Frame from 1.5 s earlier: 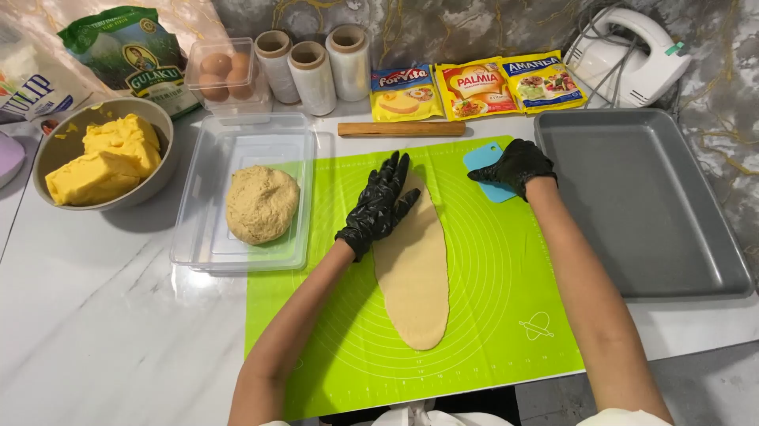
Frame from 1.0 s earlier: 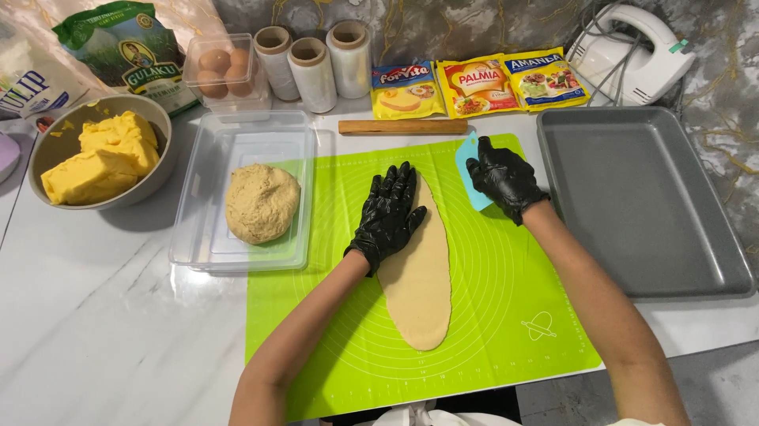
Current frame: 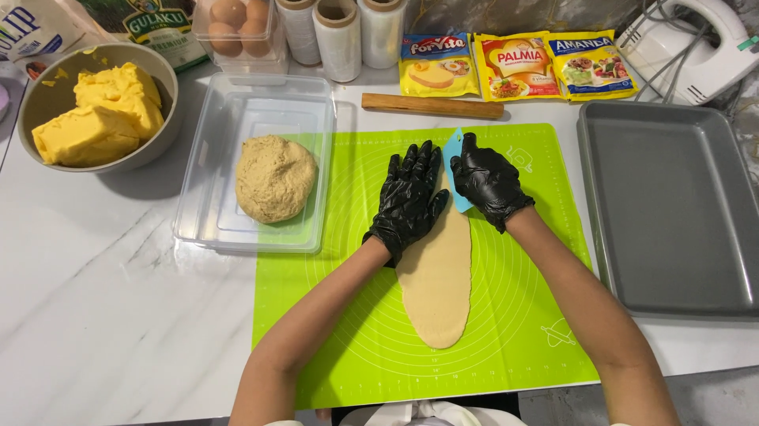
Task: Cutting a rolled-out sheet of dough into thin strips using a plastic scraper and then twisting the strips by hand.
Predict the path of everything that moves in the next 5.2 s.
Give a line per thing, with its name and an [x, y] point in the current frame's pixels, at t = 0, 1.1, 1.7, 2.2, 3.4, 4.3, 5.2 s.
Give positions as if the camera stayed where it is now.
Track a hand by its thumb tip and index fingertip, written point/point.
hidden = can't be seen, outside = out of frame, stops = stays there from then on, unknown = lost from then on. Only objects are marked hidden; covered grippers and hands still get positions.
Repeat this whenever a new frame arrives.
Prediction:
light blue plastic dough scraper: [453, 169] [453, 169] [449, 167] [445, 151] [472, 210] [468, 216] [461, 207]
right hand: [452, 174]/[467, 133] [454, 172]/[465, 137] [448, 174]/[460, 138] [440, 155]/[447, 130] [469, 207]/[483, 183] [461, 213]/[485, 193] [463, 216]/[483, 197]

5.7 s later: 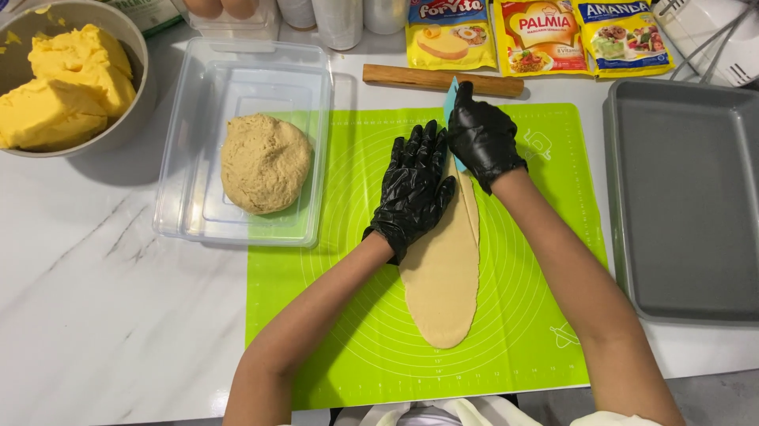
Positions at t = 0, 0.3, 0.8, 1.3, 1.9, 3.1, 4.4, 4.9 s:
light blue plastic dough scraper: [452, 122] [452, 129] [468, 201] [494, 272] [485, 158] [456, 145] [447, 141] [442, 138]
left hand: [452, 181]/[445, 133] [452, 181]/[445, 134] [451, 181]/[446, 134] [449, 180]/[449, 134] [435, 177]/[437, 132] [435, 174]/[435, 131] [447, 179]/[437, 131] [447, 180]/[437, 132]
right hand: [450, 119]/[457, 100] [451, 133]/[457, 115] [478, 202]/[500, 184] [497, 277]/[521, 234] [492, 163]/[506, 151] [454, 158]/[459, 131] [446, 155]/[462, 119] [438, 153]/[450, 125]

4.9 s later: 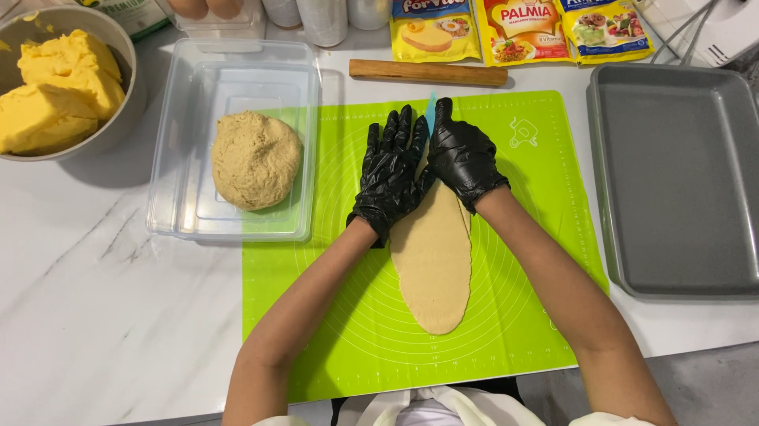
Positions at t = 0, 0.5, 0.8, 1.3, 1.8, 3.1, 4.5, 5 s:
light blue plastic dough scraper: [431, 128] [421, 97] [432, 117] [437, 151] [445, 182] [471, 261] [439, 138] [448, 137]
left hand: [436, 166]/[424, 120] [435, 164]/[423, 118] [435, 163]/[424, 119] [435, 166]/[425, 120] [434, 166]/[426, 120] [434, 165]/[427, 119] [422, 155]/[420, 117] [415, 158]/[409, 117]
right hand: [427, 143]/[438, 115] [417, 108]/[424, 89] [431, 128]/[440, 109] [435, 161]/[442, 131] [450, 180]/[457, 151] [483, 277]/[495, 249] [448, 136]/[457, 103] [451, 134]/[470, 119]

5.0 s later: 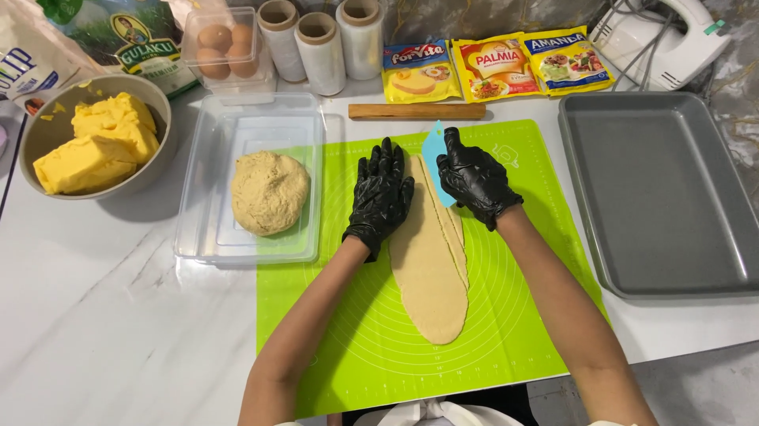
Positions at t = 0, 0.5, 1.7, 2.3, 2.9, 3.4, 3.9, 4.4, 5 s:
light blue plastic dough scraper: [436, 163] [423, 163] [427, 165] [418, 161] [407, 133] [420, 171] [427, 201] [433, 228] [448, 269]
right hand: [438, 160]/[454, 147] [425, 174]/[432, 148] [436, 172]/[435, 144] [418, 177]/[421, 150] [404, 145]/[413, 129] [426, 184]/[440, 148] [439, 194]/[451, 156] [450, 217]/[460, 181] [467, 260]/[475, 228]

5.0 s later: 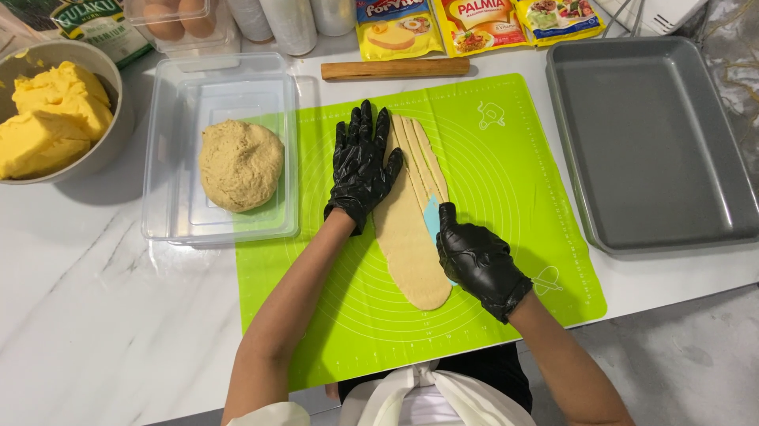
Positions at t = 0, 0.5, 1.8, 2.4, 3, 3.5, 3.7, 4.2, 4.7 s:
light blue plastic dough scraper: [436, 234] [442, 260] [494, 227] [406, 129] [401, 132] [400, 133] [395, 130] [386, 106] [388, 114]
left hand: [397, 152]/[386, 110] [395, 150]/[382, 110] [377, 142]/[368, 102] [387, 161]/[384, 122] [389, 160]/[380, 121] stops
right hand: [455, 225]/[463, 191] [448, 270]/[454, 242] [497, 248]/[527, 208] [411, 125]/[424, 96] [402, 141]/[410, 108] [401, 142]/[405, 111] [392, 144]/[398, 115] [382, 116]/[388, 95] [385, 131]/[389, 102]

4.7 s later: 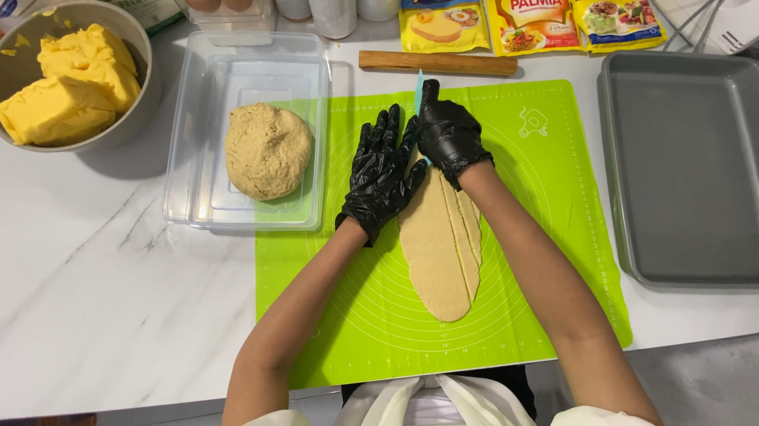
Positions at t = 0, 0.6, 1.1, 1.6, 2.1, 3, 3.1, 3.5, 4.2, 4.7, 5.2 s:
light blue plastic dough scraper: [420, 111] [428, 166] [435, 194] [443, 224] [452, 258] [456, 291] [456, 289] [450, 265] [453, 271] [459, 256] [451, 248]
right hand: [415, 129]/[422, 99] [420, 180]/[444, 123] [432, 206]/[456, 156] [444, 241]/[464, 199] [455, 286]/[471, 251] [459, 311]/[472, 277] [457, 312]/[471, 276] [457, 278]/[464, 249] [454, 313]/[469, 286] [464, 296]/[477, 254] [450, 269]/[472, 248]

